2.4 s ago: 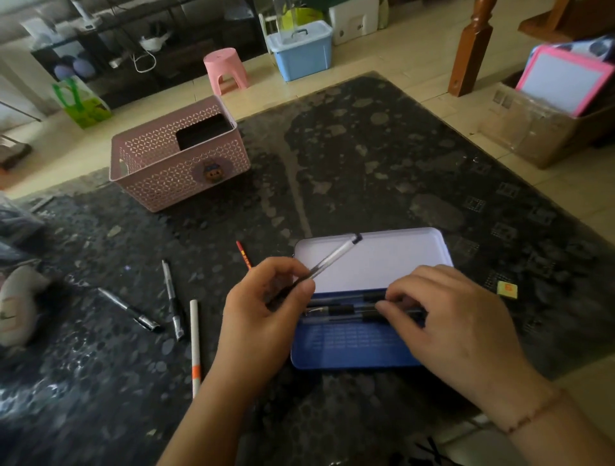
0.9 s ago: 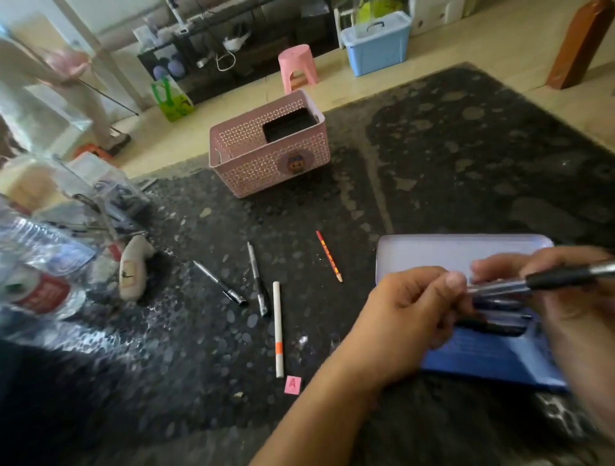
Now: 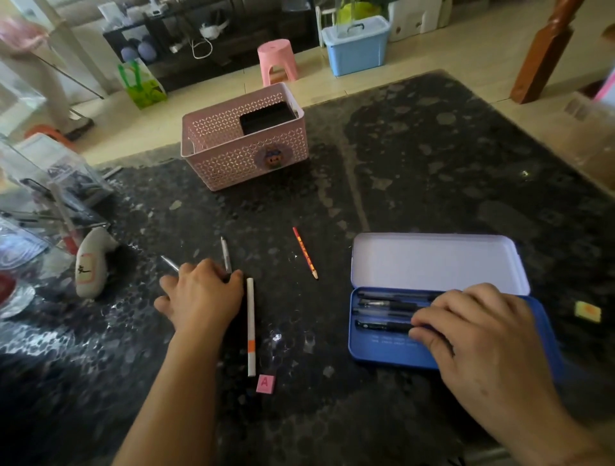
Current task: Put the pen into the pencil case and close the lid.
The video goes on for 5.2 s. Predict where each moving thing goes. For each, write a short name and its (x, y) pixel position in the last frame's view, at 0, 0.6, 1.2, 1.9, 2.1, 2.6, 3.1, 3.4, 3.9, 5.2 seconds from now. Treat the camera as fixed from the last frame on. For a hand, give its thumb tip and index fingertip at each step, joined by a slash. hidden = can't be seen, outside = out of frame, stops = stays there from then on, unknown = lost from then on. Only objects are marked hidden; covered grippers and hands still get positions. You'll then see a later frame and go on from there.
black gel pen: (227, 259) (325, 219) (415, 348) (402, 334) stops
black gel pen: (171, 263) (171, 263) (171, 263) (252, 226) (434, 293) (424, 353) (417, 350) stops
white pen with orange band: (251, 327) (251, 327) (251, 327) (251, 327) (251, 327) (251, 327) (286, 299) (407, 303) (417, 361) (435, 360)
red pencil: (306, 253) (306, 253) (306, 253) (306, 253) (306, 253) (306, 253) (306, 253) (306, 253) (304, 245) (430, 339)
left hand: (240, 268)/(226, 275) (318, 244)/(314, 242) (261, 255)/(254, 244) (251, 250)/(244, 234) (374, 317)/(388, 304) (280, 262)/(269, 268) (286, 260)/(287, 278) (399, 303)/(396, 298) (325, 261)/(319, 249) (380, 321)/(384, 316)
right hand: (418, 331)/(419, 323) (405, 322)/(415, 310) (452, 323)/(441, 320) (459, 326)/(474, 321) (457, 306)/(461, 248) (431, 363)/(441, 361) (431, 317)/(425, 303) (424, 324)/(398, 311) (416, 368)/(413, 358) (453, 356)/(455, 343)

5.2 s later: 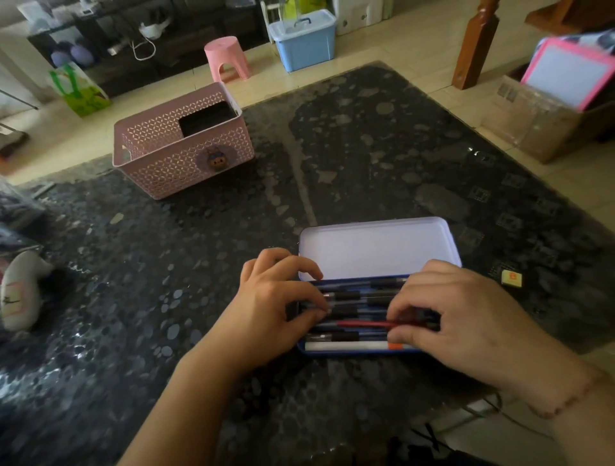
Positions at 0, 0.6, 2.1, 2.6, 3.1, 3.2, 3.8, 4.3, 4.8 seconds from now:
blue tin pencil case: (380, 285) (380, 285) (380, 285) (380, 285) (380, 285) (380, 285) (372, 308) (371, 307) (373, 312)
red pencil: (370, 324) (345, 328) (345, 328) (345, 328) (345, 328) (345, 328) hidden hidden hidden
yellow eraser: (511, 279) (511, 277) (412, 289) (412, 289) (412, 289) (412, 289) hidden hidden hidden
pink eraser: (217, 393) (217, 393) (225, 397) (421, 303) (419, 316) (419, 315) hidden hidden hidden
left hand: (324, 313)/(328, 308) (399, 368)/(391, 260) (236, 405)/(223, 390) (431, 311)/(421, 285) (279, 254)/(264, 238) (286, 256)/(273, 240) (243, 254)/(261, 261) (396, 313)/(358, 262) (360, 319)/(291, 256)
right hand: (388, 338)/(392, 324) (508, 282)/(512, 246) (418, 268)/(425, 261) (419, 302)/(417, 297) (405, 308)/(417, 305) (404, 305)/(417, 305) (448, 247)/(451, 287) (411, 314)/(457, 316) (405, 314)/(435, 291)

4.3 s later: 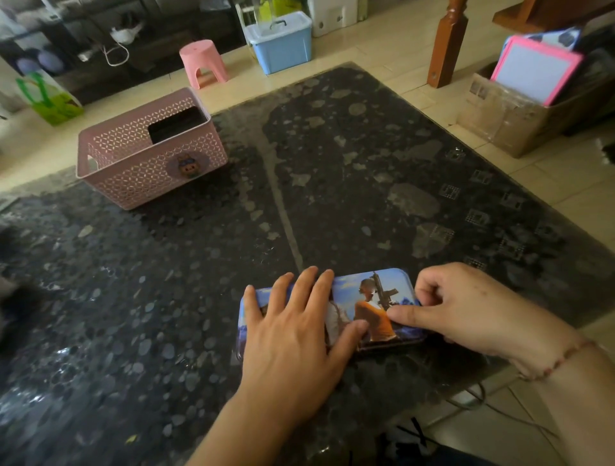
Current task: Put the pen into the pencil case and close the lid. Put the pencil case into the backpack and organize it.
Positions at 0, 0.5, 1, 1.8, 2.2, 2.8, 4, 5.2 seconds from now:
blue tin pencil case: (334, 312) (337, 317) (365, 260) hidden hidden hidden hidden hidden
left hand: (365, 316)/(330, 266) (330, 324)/(262, 263) (327, 285)/(279, 253) unknown
right hand: (382, 315)/(427, 314) (377, 315)/(407, 290) (413, 258)/(429, 221) unknown

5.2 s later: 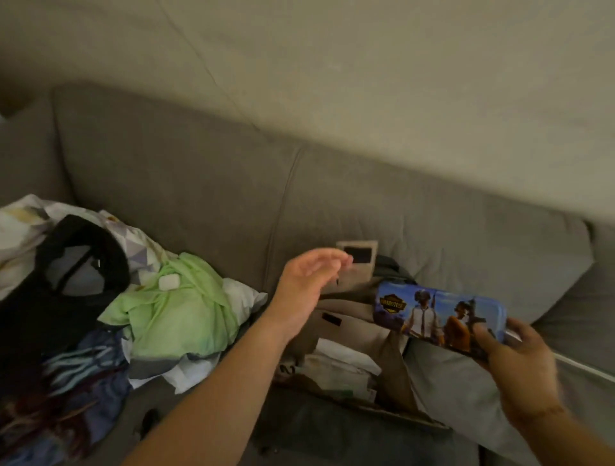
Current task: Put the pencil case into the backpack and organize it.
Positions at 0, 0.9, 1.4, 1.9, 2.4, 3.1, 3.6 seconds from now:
blue tin pencil case: (440, 317) (409, 291) (352, 324) (350, 319) hidden hidden hidden
dark gray backpack: (351, 370) (339, 365) (341, 373) (343, 377) (339, 373) (341, 375) (337, 343)
left hand: (342, 264)/(353, 261) (302, 325)/(335, 263) (305, 329)/(334, 268) (304, 328)/(336, 273) (289, 312)/(286, 308) (229, 327)/(238, 296) (283, 344)/(247, 318)
right hand: (472, 321)/(489, 315) (430, 306)/(432, 268) (368, 326)/(358, 313) (369, 233)/(344, 254) (341, 352)/(336, 350) (402, 352)/(392, 336) (397, 390)/(424, 364)

